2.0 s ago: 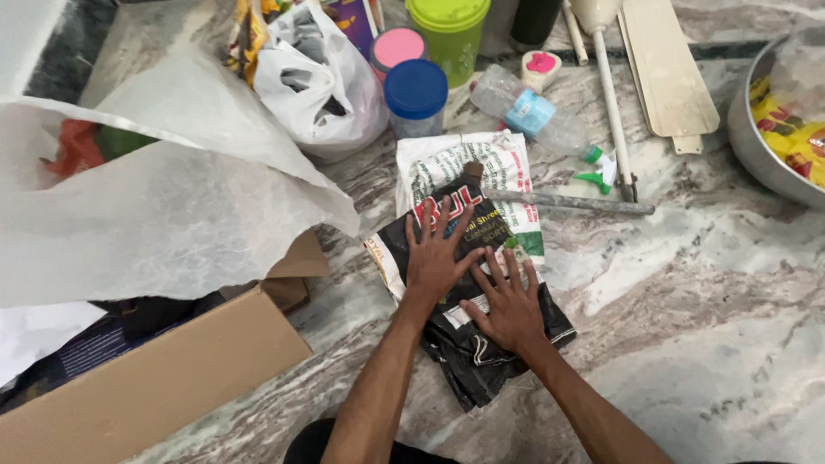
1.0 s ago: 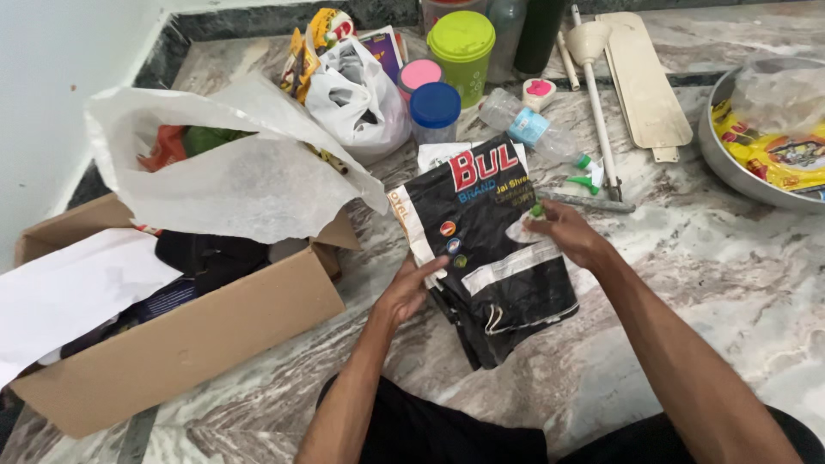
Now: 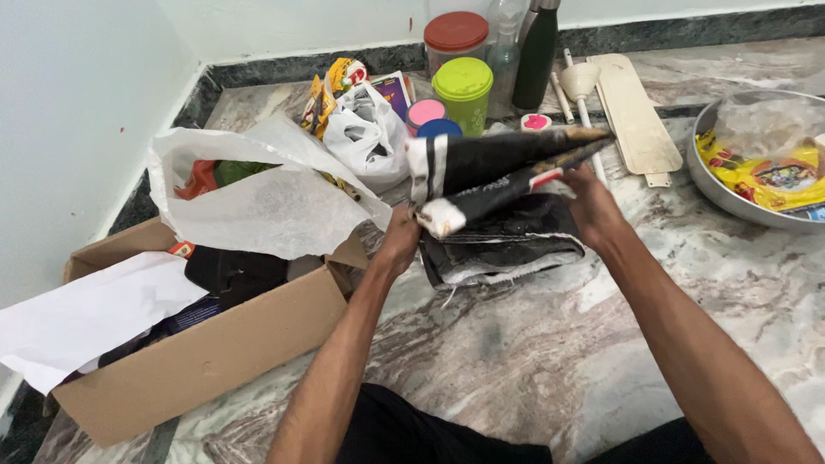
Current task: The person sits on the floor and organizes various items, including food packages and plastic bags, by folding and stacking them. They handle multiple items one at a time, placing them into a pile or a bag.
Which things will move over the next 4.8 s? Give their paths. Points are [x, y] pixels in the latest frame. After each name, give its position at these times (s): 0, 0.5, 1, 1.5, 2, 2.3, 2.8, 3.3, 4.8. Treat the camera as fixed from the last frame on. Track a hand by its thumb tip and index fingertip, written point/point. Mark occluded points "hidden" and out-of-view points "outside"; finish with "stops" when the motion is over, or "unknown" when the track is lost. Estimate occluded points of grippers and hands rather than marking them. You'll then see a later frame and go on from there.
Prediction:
black printed rice bag: [500, 206] [501, 218] [473, 226] [471, 227] [472, 218] [476, 218] [491, 216] [482, 222] [494, 223]
hammer with grey metal handle: [545, 204] [545, 204] [545, 204] [545, 204] [564, 223] [566, 205] [570, 178] [531, 211] [549, 220]
large white woven sack: [264, 200] [264, 200] [264, 200] [264, 200] [264, 200] [264, 200] [264, 200] [264, 200] [295, 213]
left hand: [429, 212]/[440, 212] [440, 223]/[453, 215] [436, 261]/[427, 239] [454, 229]/[447, 228] [449, 239]/[452, 240] [459, 238]/[459, 238] [478, 229]/[466, 236] [480, 238]/[450, 226] [271, 184]/[272, 171]
right hand: [575, 165]/[560, 158] [503, 199]/[508, 168] [450, 238]/[460, 205] [517, 203]/[518, 190] [524, 231]/[520, 213] [532, 210]/[538, 197] [551, 184]/[555, 170] [516, 215]/[512, 205] [341, 281]/[337, 250]

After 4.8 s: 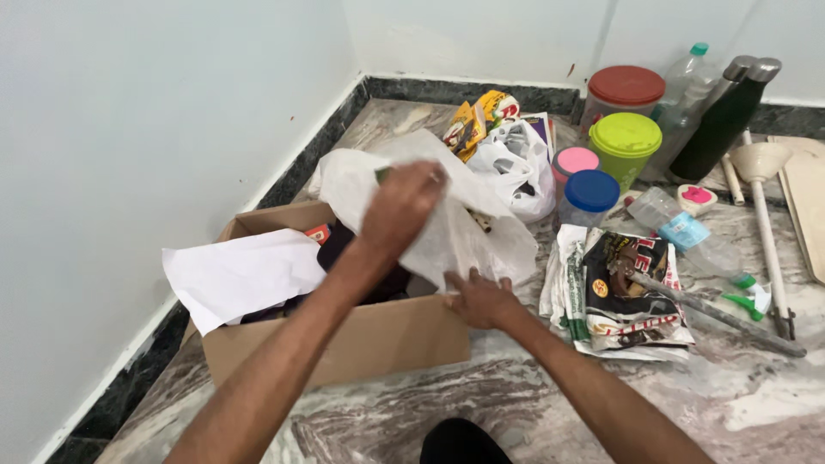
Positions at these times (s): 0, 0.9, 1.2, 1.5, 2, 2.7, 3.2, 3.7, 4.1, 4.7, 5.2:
large white woven sack: [432, 226] [423, 218] [417, 208] [405, 207] [404, 220] [412, 204] [411, 209] [386, 211] stops
cream-white pipe: hidden [486, 214] [486, 214] [486, 206] [484, 192] [482, 170] outside outside outside outside outside
yellow and black plastic wrapper: [480, 220] [480, 220] [480, 220] [480, 220] [480, 220] [480, 220] [686, 207] [803, 375] [640, 192] [589, 203] [545, 263]
left hand: [428, 191]/[433, 179] [425, 158]/[405, 161] [460, 149]/[467, 163] [488, 211]/[492, 199] [454, 177]/[456, 173] [446, 162]/[456, 142] [595, 191]/[584, 134] [758, 330]/[708, 302] [575, 196]/[580, 215] [571, 200]/[571, 185] [558, 225]/[539, 214]
right hand: [449, 306]/[450, 272] [442, 327]/[434, 277] [433, 321]/[433, 276] [461, 248]/[458, 233] [469, 214]/[468, 218] [494, 177]/[508, 180] outside outside unknown

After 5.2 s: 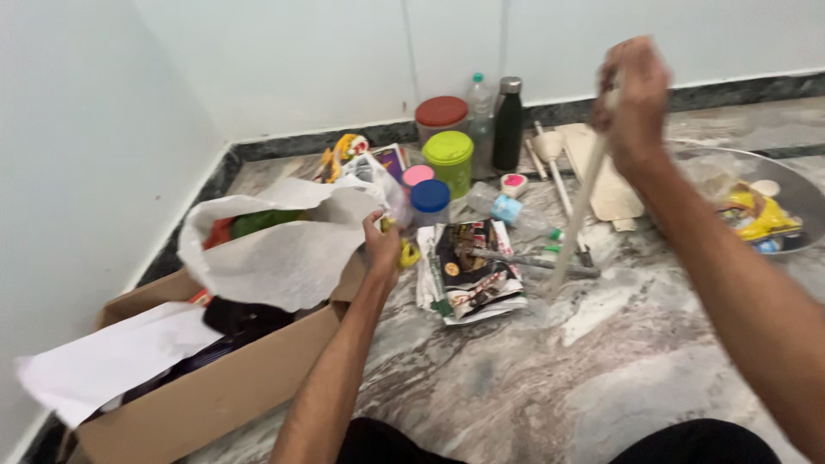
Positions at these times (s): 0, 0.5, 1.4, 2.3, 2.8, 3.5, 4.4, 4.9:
cream-white pipe: [583, 191] [479, 183] [345, 199] [334, 226] [328, 227] [313, 216] [304, 241] [210, 232]
yellow and black plastic wrapper: [402, 247] [484, 243] [468, 197] [432, 210] [415, 216] [379, 210] [367, 212] [367, 212]
small white plastic carry bag: [374, 183] [374, 183] [374, 183] [374, 183] [380, 204] [385, 202] [383, 210] [376, 204]
left hand: [399, 216]/[388, 213] [483, 197]/[481, 210] [362, 192]/[366, 189] [378, 216]/[342, 202] [356, 223]/[347, 228] [347, 220]/[345, 227] [352, 226]/[346, 225] [302, 210]/[286, 208]
right hand: [639, 41]/[612, 69] [525, 99]/[495, 103] [466, 186]/[459, 188] [383, 254]/[382, 243] [403, 201]/[402, 209] [373, 212]/[383, 192] [402, 205]/[396, 195] [407, 236]/[408, 227]

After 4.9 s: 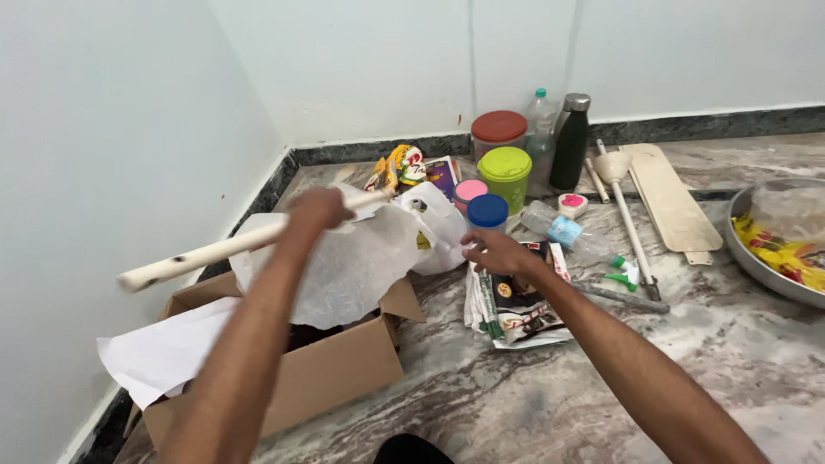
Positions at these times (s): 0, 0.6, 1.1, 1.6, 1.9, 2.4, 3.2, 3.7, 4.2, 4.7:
cream-white pipe: [264, 237] [586, 132] [650, 198] [640, 220] [660, 224] stops
clear spray bottle with green nozzle: [565, 232] [565, 232] [565, 232] [565, 232] [565, 232] [564, 208] [547, 153] [546, 153] [540, 153] [551, 154]
left hand: [354, 217]/[337, 214] [554, 155]/[539, 140] [544, 294]/[531, 262] [539, 296]/[529, 266] [539, 295]/[529, 265] [539, 295]/[529, 265] stops
right hand: [464, 252]/[463, 242] [586, 223]/[589, 213] [673, 253]/[683, 248] [647, 253]/[658, 245] [633, 235]/[646, 227] [588, 230]/[606, 216] [563, 138]/[553, 132] [557, 137]/[537, 130] [553, 136]/[529, 128] [547, 155]/[534, 135]

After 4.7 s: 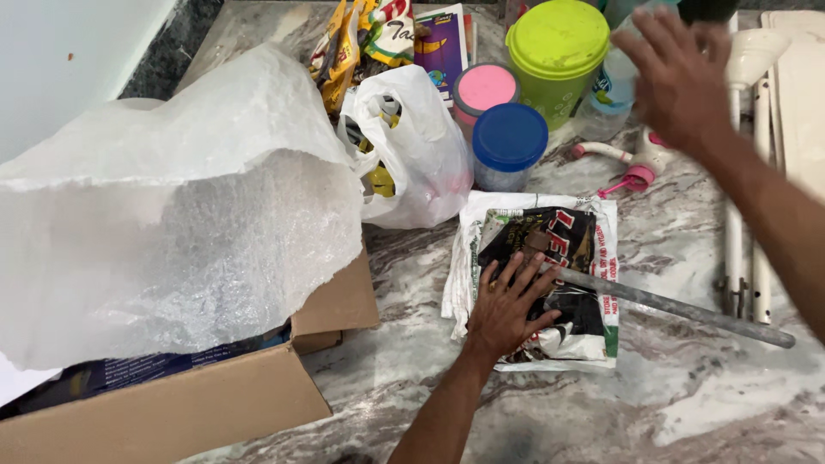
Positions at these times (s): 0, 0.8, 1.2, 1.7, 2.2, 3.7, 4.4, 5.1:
large white woven sack: [181, 232] [181, 232] [218, 233] [219, 208] [193, 203] [189, 280] [235, 219] [190, 222]
green, yellow and orange seed bag: [116, 171] [116, 171] [116, 171] hidden hidden [500, 412] [467, 372] [465, 377]
left hand: [559, 317]/[553, 270] [531, 336]/[545, 307] [215, 145]/[209, 155] [193, 107]/[185, 115] [217, 130]/[210, 130] [240, 366]/[196, 256] [314, 211]/[320, 190] [290, 270]/[244, 191]
right hand: [631, 86]/[623, 43] [525, 272]/[536, 222] [335, 325]/[329, 287] [282, 323]/[291, 316] [268, 334]/[273, 313] [473, 423]/[459, 366] [425, 393]/[410, 342] [415, 398]/[424, 336]

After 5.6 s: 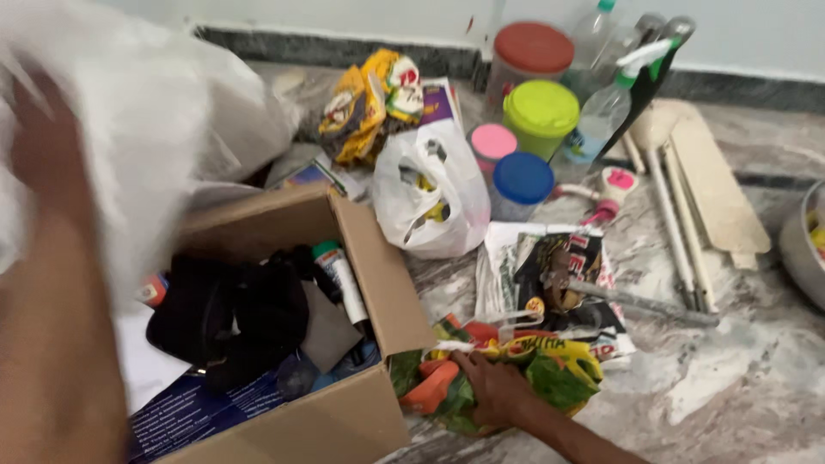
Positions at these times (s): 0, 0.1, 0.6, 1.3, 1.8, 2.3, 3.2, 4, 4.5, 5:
large white woven sack: [97, 129] [62, 93] [40, 232] outside stops
green, yellow and orange seed bag: [503, 374] [501, 370] [497, 378] [608, 402] outside outside outside outside outside hidden
left hand: [237, 184]/[215, 131] [264, 184]/[252, 131] [34, 277]/[35, 230] [322, 348]/[309, 286] [565, 282]/[557, 282] unknown
right hand: [475, 416]/[455, 352] [465, 413]/[455, 357] [457, 413]/[449, 354] [577, 402]/[592, 298] outside unknown

